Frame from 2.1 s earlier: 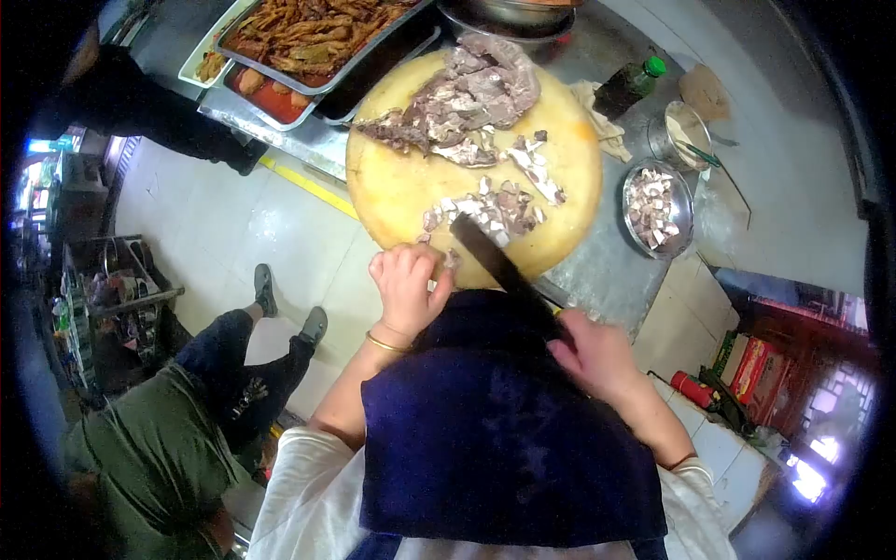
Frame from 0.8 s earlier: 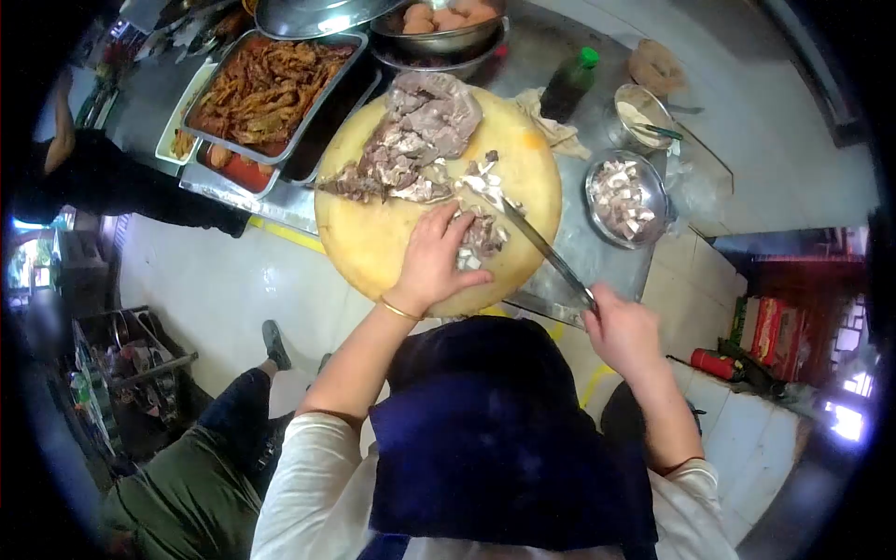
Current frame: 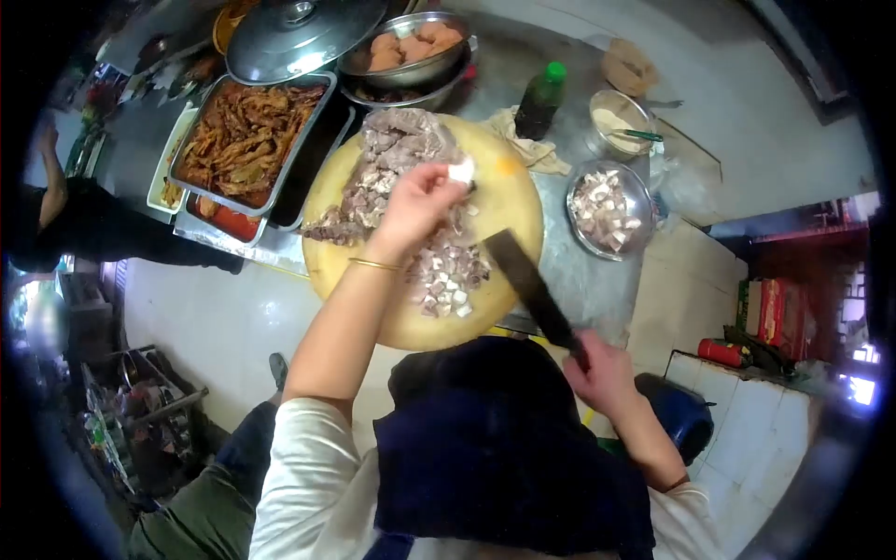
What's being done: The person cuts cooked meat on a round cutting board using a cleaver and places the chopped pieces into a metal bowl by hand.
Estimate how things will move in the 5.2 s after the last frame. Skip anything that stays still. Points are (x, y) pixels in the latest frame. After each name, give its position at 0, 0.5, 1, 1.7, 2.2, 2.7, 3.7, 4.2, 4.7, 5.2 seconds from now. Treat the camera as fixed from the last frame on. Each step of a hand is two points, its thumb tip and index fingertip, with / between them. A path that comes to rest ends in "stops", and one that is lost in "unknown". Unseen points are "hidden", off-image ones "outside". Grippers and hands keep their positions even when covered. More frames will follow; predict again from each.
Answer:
cleaver: (529, 286) (459, 284) (429, 287) (396, 284) (380, 282) (367, 278) (373, 266) (361, 283) (382, 251) (501, 187)
fatty strip of cooked meat: (459, 174) (388, 266) (395, 295) (396, 310) (399, 312) (398, 314) (395, 321) (402, 323) (406, 301) hidden
left hand: (456, 185)/(459, 176) (395, 277)/(382, 261) (396, 310)/(384, 298) (394, 324)/(387, 315) (402, 325)/(392, 318) (401, 325)/(394, 320) (401, 325)/(394, 319) (404, 339)/(398, 337) (404, 330)/(402, 321) (446, 278)/(435, 246)
right hand: (564, 360)/(572, 339) (511, 336)/(514, 311) (493, 358)/(490, 327) (459, 342)/(460, 318) (441, 324)/(442, 306) (432, 320)/(432, 300) (426, 316)/(428, 293) (423, 324)/(422, 302) (443, 304)/(442, 277) (561, 239)/(561, 219)

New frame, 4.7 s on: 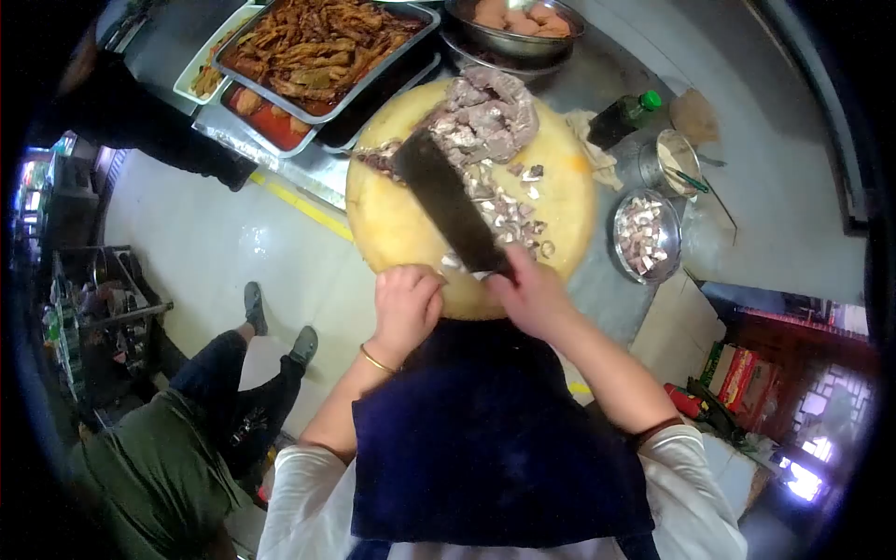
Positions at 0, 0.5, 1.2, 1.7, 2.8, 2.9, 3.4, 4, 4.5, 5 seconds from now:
cleaver: (448, 203) (580, 182) (561, 238) (552, 253) (678, 232) (688, 224) (681, 222) (694, 233) (690, 246) (690, 239)
pile of diced meat: (512, 220) (521, 235) (515, 241) (525, 234) (655, 229) (650, 239) (639, 240) (639, 240) (639, 240) (646, 237)
left hand: (441, 291)/(443, 281) (500, 251)/(500, 216) (505, 273)/(466, 211) (542, 270)/(538, 206) (672, 243)/(673, 213) (665, 245)/(666, 223) (605, 256)/(608, 225) (608, 289)/(607, 285) (606, 308)/(611, 298) (649, 285)/(655, 269)
right hand: (496, 276)/(502, 248) (619, 248)/(625, 230) (614, 290)/(615, 274) (557, 309)/(558, 303) (678, 285)/(679, 276) (690, 281)/(692, 271) (685, 278)/(686, 267) (692, 287)/(692, 279) (689, 301)/(689, 295) (688, 294)/(688, 289)

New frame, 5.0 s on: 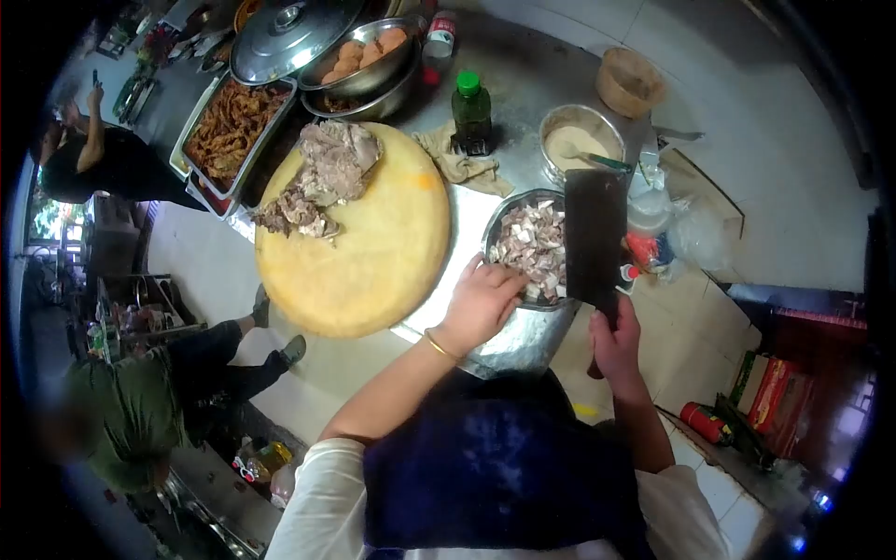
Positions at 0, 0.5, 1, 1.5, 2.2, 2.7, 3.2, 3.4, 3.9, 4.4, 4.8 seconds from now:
cleaver: (595, 239) (578, 235) (429, 265) (441, 263) (486, 293) (422, 273) (418, 271) (422, 267) (351, 265) (309, 291) (321, 296)
metal bowl of diced meat: (533, 248) (503, 229) stops
pile of diced meat: (533, 245) (500, 230) stops
pale slice of cooked meat: hidden hidden (309, 232) (312, 229) (310, 209) (300, 224) (332, 279) (324, 283) (304, 293) (303, 295) (301, 285)
left hand: (517, 305)/(524, 285) (458, 293)/(455, 271) (325, 255)/(324, 237) (352, 253)/(354, 245) (327, 231)/(330, 221) (329, 260)/(329, 258) (325, 258)/(326, 264) (319, 280)/(302, 276) (311, 300)/(305, 291) stops
right hand: (595, 314)/(599, 306) (581, 317)/(582, 305) (448, 339)/(461, 313) (427, 336)/(443, 323) (474, 372)/(489, 362) (449, 336)/(460, 308) (447, 335)/(461, 292) (458, 325)/(458, 299) (407, 325)/(404, 295) (354, 330)/(347, 309) (363, 337)/(358, 311)

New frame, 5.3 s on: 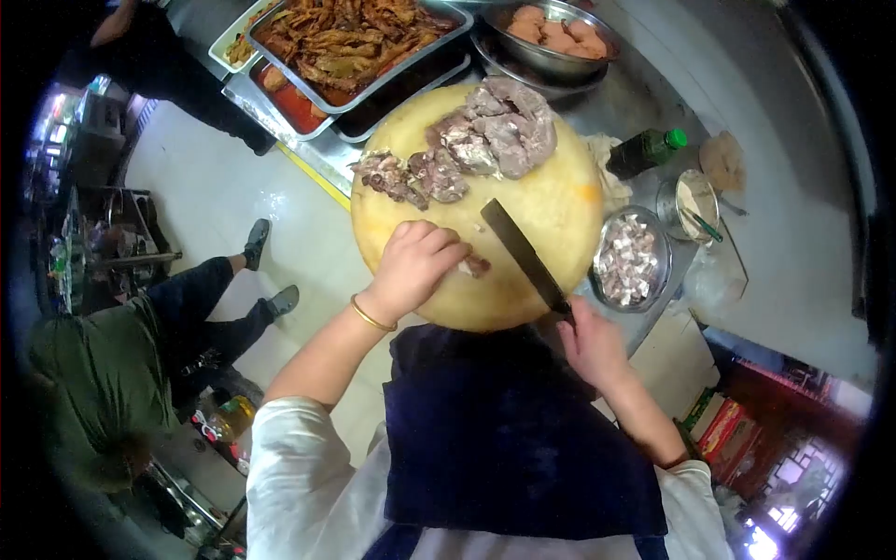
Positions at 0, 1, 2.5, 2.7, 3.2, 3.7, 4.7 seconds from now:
cleaver: (525, 256) (459, 290) (510, 236) (563, 257) (545, 293) (538, 282) (519, 270)
pale slice of cooked meat: (470, 263) (450, 275) (482, 307) (497, 311) (547, 306) (538, 299) (539, 329)
left hand: (445, 266)/(466, 250) (444, 289)/(441, 281) (439, 288)/(446, 265) (455, 286)/(463, 265) (509, 290)/(506, 275) (507, 290)/(503, 277) (498, 296)/(495, 285)
right hand: (560, 327)/(569, 303) (533, 347)/(529, 333) (537, 317)/(547, 298) (577, 331)/(581, 314) (586, 363)/(593, 343) (576, 341)/(585, 325) (555, 334)/(566, 320)

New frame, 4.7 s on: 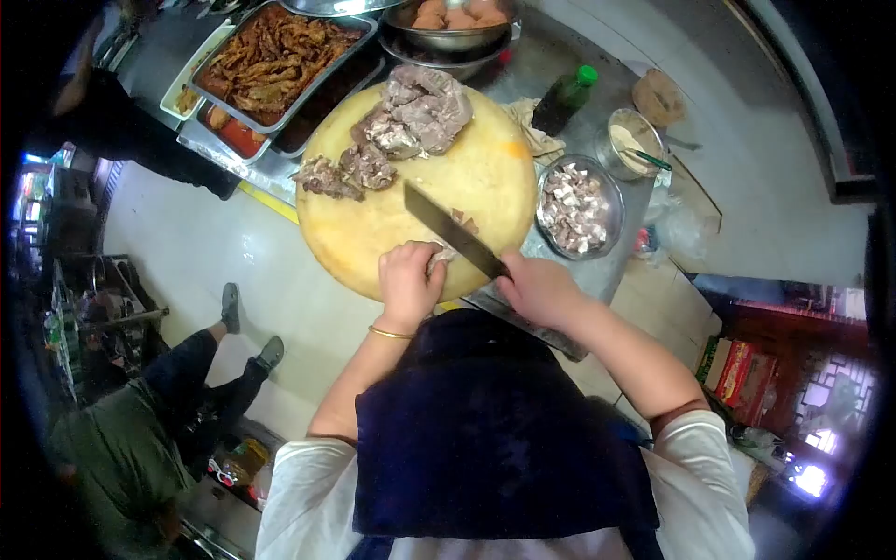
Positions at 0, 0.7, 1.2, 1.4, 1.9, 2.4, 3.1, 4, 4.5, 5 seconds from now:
cleaver: (454, 231) (447, 238) (435, 241) (447, 266) (488, 232) (469, 260) (658, 251) (498, 219) (481, 193) (506, 197)
pale slice of cooked meat: (445, 252) (441, 271) (450, 243) (450, 243) (450, 243) (481, 211) hidden hidden hidden hidden
dark ragged piece of cooked meat: (326, 178) (326, 178) (326, 178) (326, 178) (326, 178) (326, 178) (326, 178) (329, 181) (337, 194) (445, 212)
left hand: (443, 263)/(437, 253) (440, 268)/(430, 262) (437, 272)/(426, 267) (431, 276)/(422, 271) (429, 263)/(422, 252) (468, 243)/(451, 207) (610, 222)/(615, 196) (320, 194)/(303, 163) (319, 198)/(324, 175) (429, 202)/(438, 186)
right hand: (504, 285)/(513, 270) (499, 291)/(507, 275) (485, 295)/(496, 278) (504, 321)/(515, 300) (521, 293)/(527, 288) (489, 304)/(487, 299) (650, 305)/(647, 299) (544, 279)/(543, 253) (511, 263)/(517, 240) (528, 269)/(534, 248)

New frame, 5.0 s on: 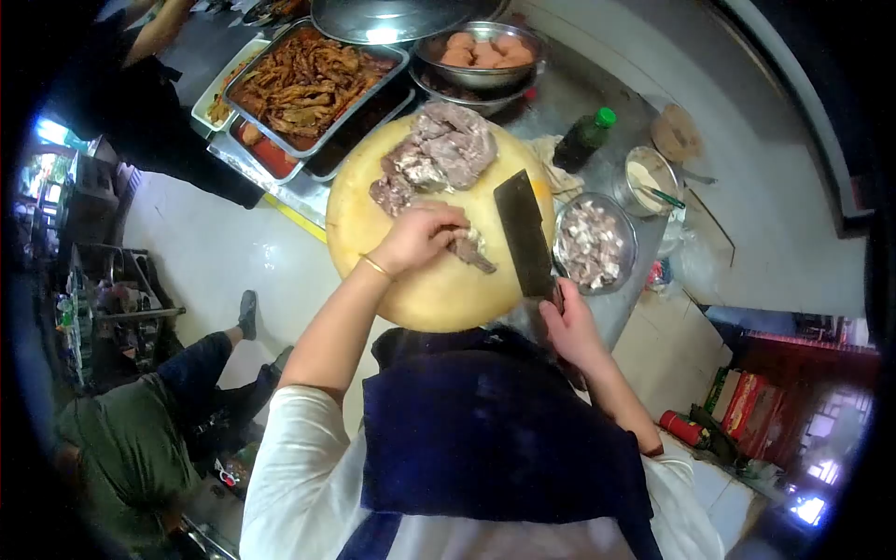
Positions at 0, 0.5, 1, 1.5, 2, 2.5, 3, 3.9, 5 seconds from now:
cleaver: (525, 235) (523, 258) (500, 271) (495, 270) (480, 269) (440, 261) (482, 272) (436, 268) (466, 302)
dark ragged piece of cooked meat: (468, 246) (456, 232) (450, 234) (447, 236) (437, 249) (443, 239) (466, 233) stops
left hand: (453, 237)/(463, 222) (475, 252)/(448, 234) (458, 263)/(445, 253) (440, 266)/(432, 258) (422, 268)/(419, 260) (421, 275)/(415, 268) (438, 291)/(430, 280) (438, 293)/(436, 282) (430, 294)/(425, 290)
right hand: (542, 304)/(549, 284) (552, 328)/(557, 304) (548, 330)/(549, 305) (541, 328)/(546, 307) (532, 326)/(537, 307) (487, 313)/(494, 299) (534, 334)/(536, 308) (489, 311)/(496, 296) (522, 354)/(530, 335)

